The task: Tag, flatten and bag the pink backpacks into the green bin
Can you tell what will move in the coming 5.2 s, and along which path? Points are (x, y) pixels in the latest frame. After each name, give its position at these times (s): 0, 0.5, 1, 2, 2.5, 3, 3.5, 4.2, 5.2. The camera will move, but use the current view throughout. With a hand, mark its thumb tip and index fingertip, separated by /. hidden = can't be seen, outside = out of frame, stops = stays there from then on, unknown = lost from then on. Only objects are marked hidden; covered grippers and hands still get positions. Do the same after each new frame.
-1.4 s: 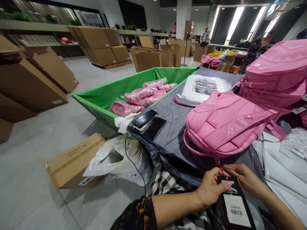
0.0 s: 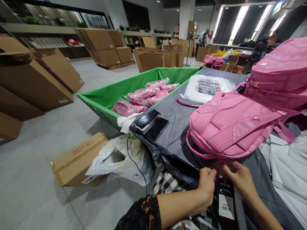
black and dark red hang tags: (226, 201) (217, 193) (212, 193) (214, 196) (218, 190) (230, 197) (222, 201) (228, 208) (226, 206)
small translucent sleeve: (235, 201) (226, 190) (220, 192) (222, 194) (223, 195) (243, 207) (232, 209) (237, 215) (234, 209)
left hand: (219, 168)/(217, 170) (219, 159)/(214, 160) (216, 161)/(217, 163) (222, 165)/(224, 172) (224, 163)/(225, 165) (227, 168)/(223, 163) (226, 177)/(216, 170) (232, 179)/(221, 173) (229, 173)/(227, 169)
right hand: (221, 163)/(220, 162) (224, 163)/(225, 162) (217, 170)/(217, 165) (220, 169)/(218, 165) (223, 165)/(222, 166) (245, 176)/(241, 172) outside outside (233, 174)/(231, 178)

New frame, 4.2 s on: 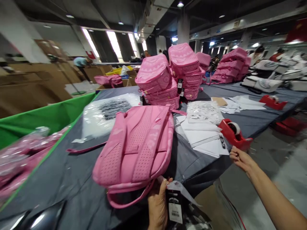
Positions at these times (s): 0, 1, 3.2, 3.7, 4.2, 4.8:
pink backpack: (137, 146) (137, 146) (146, 152) (151, 153) (143, 155) (138, 162)
left hand: (167, 178)/(163, 179) (161, 177)/(164, 171) (109, 125)/(101, 125) unknown
right hand: (228, 143)/(236, 151) (165, 173)/(168, 176) (122, 131)/(116, 130) (107, 141)/(113, 145) (107, 135)/(99, 129) (115, 136)/(119, 137)

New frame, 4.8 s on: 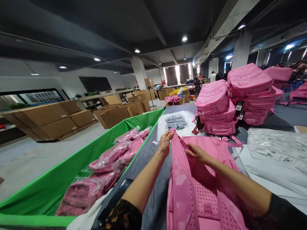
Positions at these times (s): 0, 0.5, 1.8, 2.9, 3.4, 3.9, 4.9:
pink backpack: (204, 188) (206, 182) (209, 183) (201, 174) (207, 186) (211, 182) (199, 171)
left hand: (176, 131)/(175, 134) (192, 139)/(191, 139) (208, 144)/(209, 144) unknown
right hand: (183, 153)/(185, 154) (220, 186)/(217, 186) unknown

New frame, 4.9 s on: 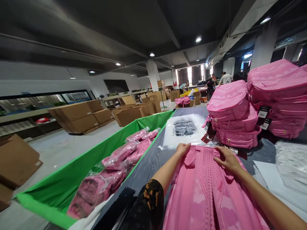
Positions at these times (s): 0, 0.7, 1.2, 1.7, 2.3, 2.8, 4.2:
pink backpack: (209, 192) (211, 221) (223, 229) (219, 219) (216, 204) (219, 208) (215, 215)
left hand: (190, 141)/(188, 145) (192, 167)/(193, 163) (198, 164)/(195, 159) (220, 183)/(209, 167) (216, 177)/(211, 165) (207, 165)/(205, 159) (221, 212)/(215, 183)
right hand: (214, 156)/(213, 148) (211, 170)/(209, 162) (208, 161)/(210, 157) (212, 156)/(211, 156) (217, 153)/(216, 148) (210, 209)/(200, 191) outside

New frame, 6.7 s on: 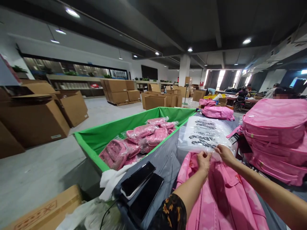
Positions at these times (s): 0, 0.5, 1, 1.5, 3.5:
clear printed plastic bag: (204, 135) (231, 134) (264, 131) (262, 165) (246, 154)
left hand: (212, 151)/(209, 156) (196, 134)/(194, 136) (211, 137)/(208, 138) (257, 186)/(254, 183) (195, 150)/(194, 152)

